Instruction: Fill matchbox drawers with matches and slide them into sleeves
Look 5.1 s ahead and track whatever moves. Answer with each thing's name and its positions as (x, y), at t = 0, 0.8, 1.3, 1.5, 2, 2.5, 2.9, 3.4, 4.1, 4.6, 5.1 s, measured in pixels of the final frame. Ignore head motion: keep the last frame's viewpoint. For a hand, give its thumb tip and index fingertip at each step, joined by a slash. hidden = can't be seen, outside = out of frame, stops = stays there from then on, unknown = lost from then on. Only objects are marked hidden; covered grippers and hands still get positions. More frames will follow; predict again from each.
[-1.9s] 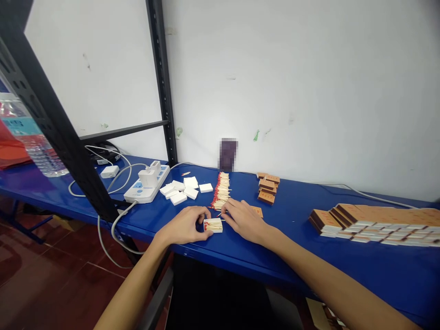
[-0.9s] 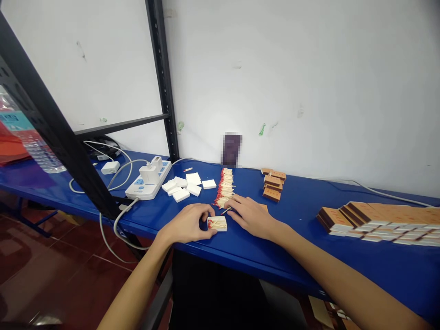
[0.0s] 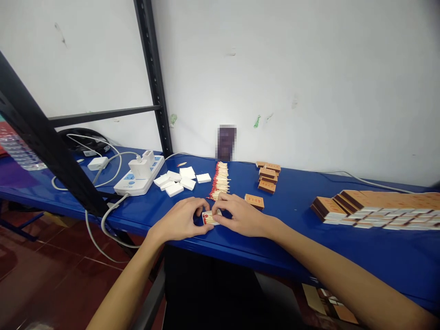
right hand: (214, 215)/(214, 218) (223, 200)/(221, 201) (218, 209)/(219, 212) (224, 202)/(224, 204) (226, 200)/(226, 205) (219, 208)/(221, 212) (225, 199)/(228, 204) (223, 203)/(225, 208) (224, 199)/(224, 202) (220, 206)/(220, 208) (226, 199)/(229, 203)

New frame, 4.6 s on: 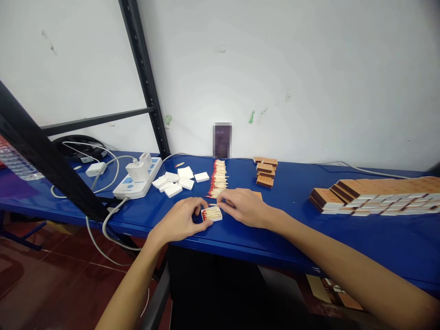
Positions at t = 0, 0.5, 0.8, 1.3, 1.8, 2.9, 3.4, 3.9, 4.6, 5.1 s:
right hand: (220, 203)/(220, 206) (225, 196)/(228, 200) (220, 202)/(222, 205) (223, 195)/(224, 198) (221, 202)/(222, 205) (221, 199)/(220, 202) (222, 196)/(222, 200) (220, 200)/(223, 204) (224, 204)/(225, 208) (218, 202)/(218, 206)

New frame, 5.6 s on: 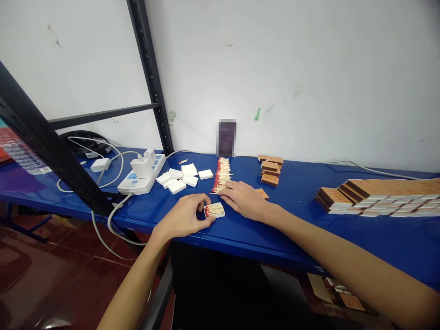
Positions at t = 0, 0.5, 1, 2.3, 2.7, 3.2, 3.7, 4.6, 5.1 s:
right hand: (223, 196)/(218, 196) (220, 198)/(215, 197) (219, 198)/(211, 193) (224, 195)/(227, 199) (226, 199)/(230, 203) (224, 197)/(227, 201) (219, 206)/(223, 212) (227, 195)/(227, 199) (220, 201)/(221, 205)

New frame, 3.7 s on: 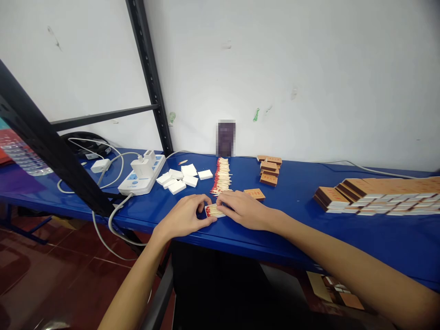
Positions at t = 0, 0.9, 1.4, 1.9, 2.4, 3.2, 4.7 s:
right hand: (219, 206)/(222, 212) (226, 195)/(226, 199) (219, 201)/(220, 205) (223, 194)/(224, 198) (222, 196)/(223, 200) (222, 193)/(222, 197) (227, 194)/(229, 198)

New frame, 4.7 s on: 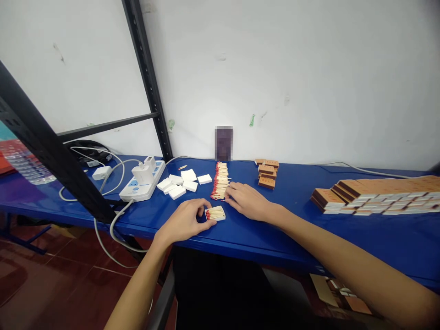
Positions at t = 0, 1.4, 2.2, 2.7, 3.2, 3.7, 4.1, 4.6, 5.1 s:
white matchbox drawer with matches: (215, 214) (215, 214) (214, 215) (215, 215) (215, 216) (217, 220) (257, 201) (330, 179) hidden
orange matchbox sleeve: (254, 197) (254, 197) (254, 197) (251, 199) (233, 216) (223, 220) (259, 201) (330, 179) hidden
empty white matchbox drawer: (177, 192) (177, 192) (177, 192) (177, 192) (177, 192) (177, 192) (177, 192) (179, 188) (188, 203)
left hand: (216, 221)/(212, 213) (216, 221)/(212, 213) (216, 221)/(212, 214) (214, 219)/(211, 215) (217, 225)/(212, 214) (219, 228)/(219, 211) (219, 223)/(218, 207) (190, 195)/(187, 185) (199, 203)/(200, 199)
right hand: (227, 198)/(229, 201) (223, 201)/(221, 202) (219, 212)/(222, 215) (254, 208)/(246, 203) (226, 223)/(223, 211) (224, 228)/(218, 218) (264, 209)/(254, 200) (322, 184)/(325, 183) (304, 178)/(302, 177)

